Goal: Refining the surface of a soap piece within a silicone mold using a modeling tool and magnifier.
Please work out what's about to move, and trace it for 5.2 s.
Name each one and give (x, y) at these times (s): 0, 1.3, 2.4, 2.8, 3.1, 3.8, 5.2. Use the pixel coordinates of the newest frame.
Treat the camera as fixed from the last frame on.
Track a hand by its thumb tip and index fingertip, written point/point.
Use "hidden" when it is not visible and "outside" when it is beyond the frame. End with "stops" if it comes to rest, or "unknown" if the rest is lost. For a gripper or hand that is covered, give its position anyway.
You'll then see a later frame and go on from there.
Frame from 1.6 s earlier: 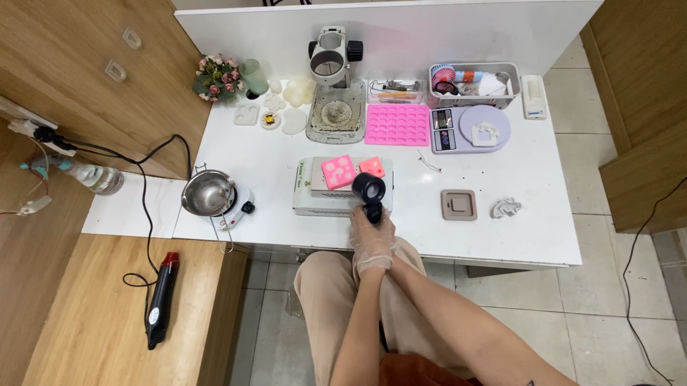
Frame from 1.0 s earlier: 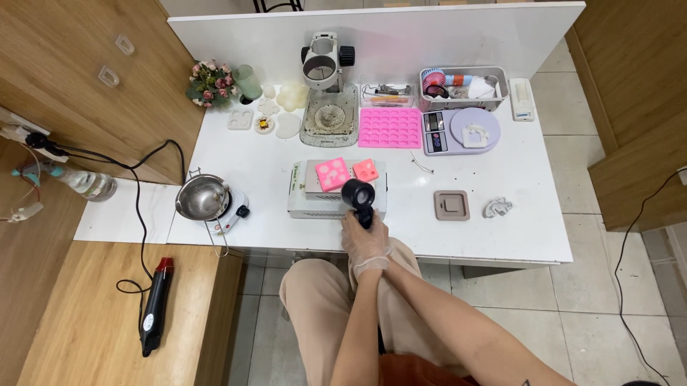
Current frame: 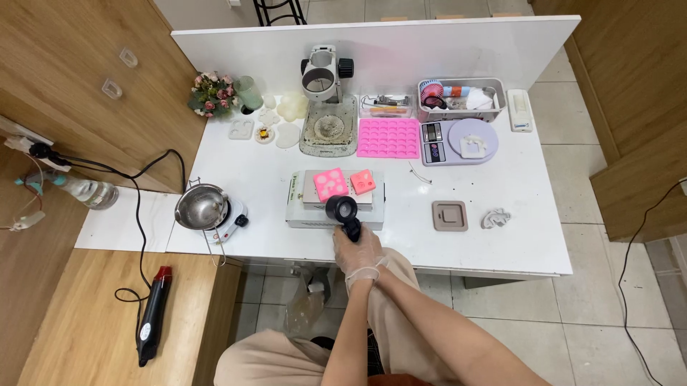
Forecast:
black handheld fan-like magnifier: (348, 221) (348, 219) (353, 217) (358, 216) (368, 195) (362, 167) (353, 185)
left hand: (364, 224)/(349, 230) (362, 223)/(347, 226) (367, 225)/(354, 229) (372, 226)/(361, 224) (345, 228)/(332, 223) (353, 240)/(307, 229) (358, 239)/(308, 229)
right hand: (360, 223)/(343, 226) (359, 221)/(345, 225) (352, 231)/(350, 228) (356, 230)/(363, 220) (364, 210)/(372, 188) (352, 177)/(351, 167) (343, 190)/(344, 191)

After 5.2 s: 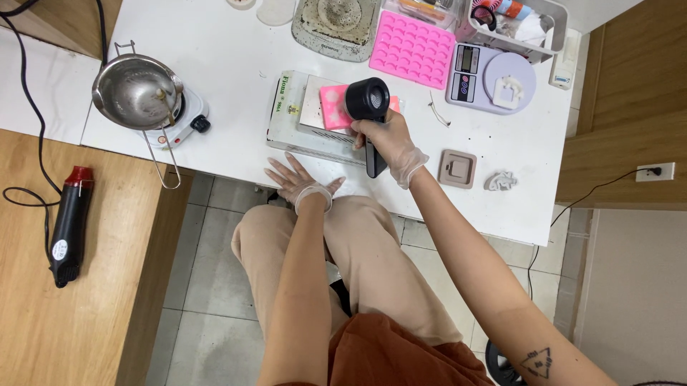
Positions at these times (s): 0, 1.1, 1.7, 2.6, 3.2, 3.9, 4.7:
black handheld fan-like magnifier: (370, 121) (369, 117) (368, 112) (454, 142) (464, 215) (443, 245) (425, 236)
left hand: (346, 179)/(284, 153) (346, 182)/(288, 159) (343, 179)/(287, 156) (403, 160)/(416, 171) (415, 197)/(430, 202) (410, 219)/(426, 229) (396, 218)/(413, 229)
right hand: (356, 125)/(354, 125) (360, 133)/(361, 132) (360, 133)/(358, 128) (434, 145)/(400, 138) (437, 186)/(404, 190) (419, 214)/(390, 219) (407, 211)/(379, 221)

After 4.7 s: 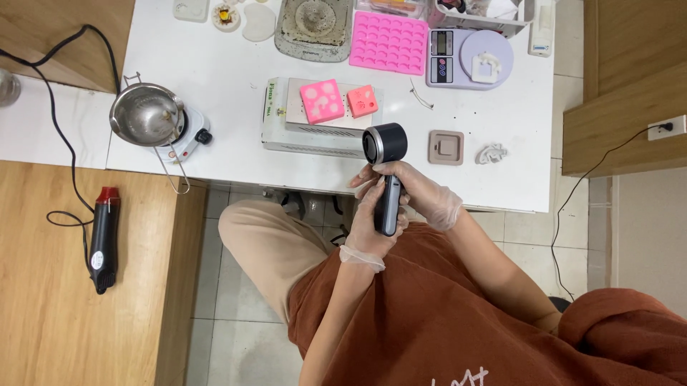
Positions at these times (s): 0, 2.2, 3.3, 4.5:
black handheld fan-like magnifier: (386, 174) (429, 145) stops
square pink silicone mold with soap: (321, 101) (321, 101) (349, 119) (284, 153)
yellow modeling tool with white tips: outside outside outside (469, 43)
left hand: (378, 181)/(395, 189) (292, 171)/(302, 168) (355, 137)/(344, 83) (255, 130)/(285, 128)
right hand: (379, 165)/(358, 181) (416, 143)/(437, 151) (411, 8)/(413, 7) (465, 35)/(459, 34)

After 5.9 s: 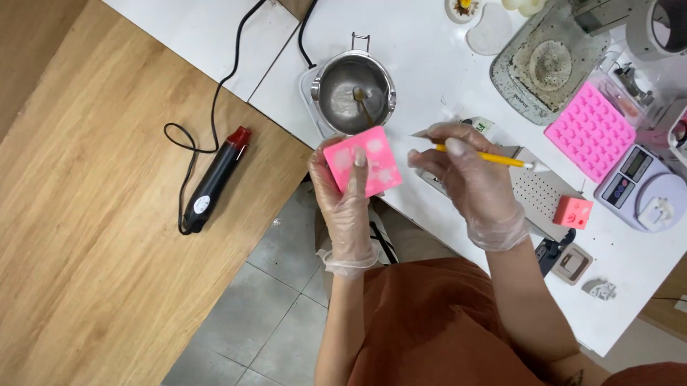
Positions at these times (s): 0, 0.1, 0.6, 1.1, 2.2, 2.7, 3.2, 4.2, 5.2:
square pink silicone mold with soap: (363, 163) (358, 158) (363, 154) (363, 151) (363, 150) (363, 148) (358, 145) (331, 147) (333, 148)
yellow modeling tool with white tips: (480, 154) (471, 156) (455, 159) (451, 153) (449, 147) (448, 145) (440, 133) (447, 89) (445, 105)
left hand: (358, 153)/(343, 142) (355, 148)/(337, 143) (371, 140)/(340, 129) (374, 139)/(341, 127) (378, 139)/(342, 125) (376, 137)/(343, 124) (368, 134)/(338, 123) (336, 147)/(302, 128) (343, 148)/(301, 123)
right hand: (457, 144)/(437, 138) (437, 149)/(425, 143) (415, 158)/(422, 153) (411, 155)/(422, 150) (413, 147)/(423, 151) (413, 142)/(422, 147) (407, 131)/(414, 134) (406, 102)/(412, 99) (407, 112)/(412, 106)

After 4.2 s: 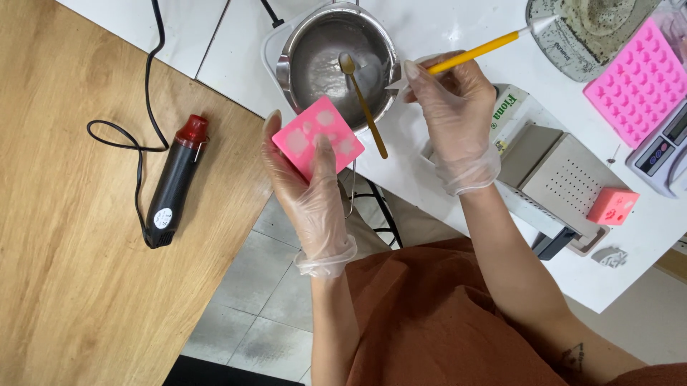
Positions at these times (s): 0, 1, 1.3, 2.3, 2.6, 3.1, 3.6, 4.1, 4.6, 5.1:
square pink silicone mold with soap: (318, 140) (322, 144) (353, 154) (375, 154) (377, 156) (372, 157) (370, 155) (374, 153) (371, 150) (362, 166)
yellow modeling tool with white tips: (472, 54) (475, 79) (490, 90) (500, 133) (495, 129) (485, 127) (479, 120) (488, 121) (473, 111) (461, 56)
left hand: (325, 136)/(278, 112) (334, 138)/(276, 106) (363, 151)/(302, 103) (397, 155)/(337, 97) (395, 153)/(339, 97) (391, 154)/(335, 98) (388, 152)/(333, 98) (392, 150)/(342, 95) (387, 145)/(339, 97) (371, 161)/(326, 117)
right hand: (411, 70)/(418, 66) (413, 85)/(421, 77) (430, 102)/(435, 94) (419, 137)/(439, 136) (418, 135)/(437, 135) (411, 133)/(427, 130) (408, 126)/(426, 123) (412, 128)/(426, 125) (404, 113)/(419, 108) (398, 72)/(409, 64)

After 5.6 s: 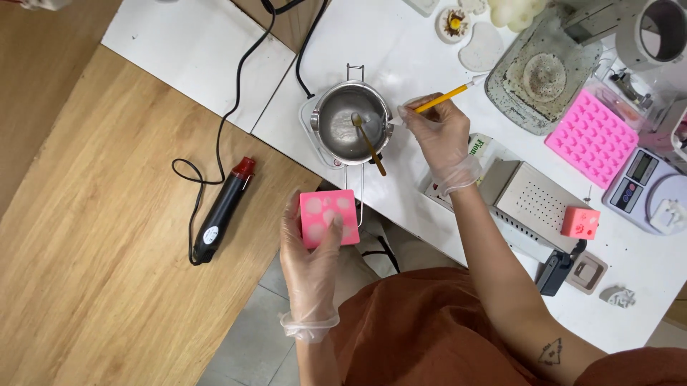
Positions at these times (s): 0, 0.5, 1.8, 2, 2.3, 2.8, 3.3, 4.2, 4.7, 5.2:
square pink silicone mold with soap: (328, 219) (331, 247) (467, 314) (474, 324) (463, 339) (459, 343) (463, 347) (422, 269) (389, 168) (374, 149)
yellow modeling tool with white tips: (437, 102) (449, 133) outside (663, 352) (655, 376) outside outside (544, 275) (463, 147) (442, 113)
left hand: (337, 218)/(300, 189) (337, 252)/(303, 222) (494, 330)/(437, 259) (500, 337)/(433, 270) (495, 350)/(419, 284) (490, 348)/(415, 297) (492, 347)/(420, 310) (449, 274)/(387, 228) (404, 165)/(366, 142) (378, 145)/(352, 130)
right hand: (404, 111)/(411, 108) (422, 131)/(420, 130) (579, 306)/(603, 296) (550, 330)/(571, 325) (539, 348)/(552, 347) (527, 354)/(545, 355) (522, 353)/(548, 354) (473, 268)/(480, 255) (422, 149)/(419, 142) (401, 118)/(402, 111)

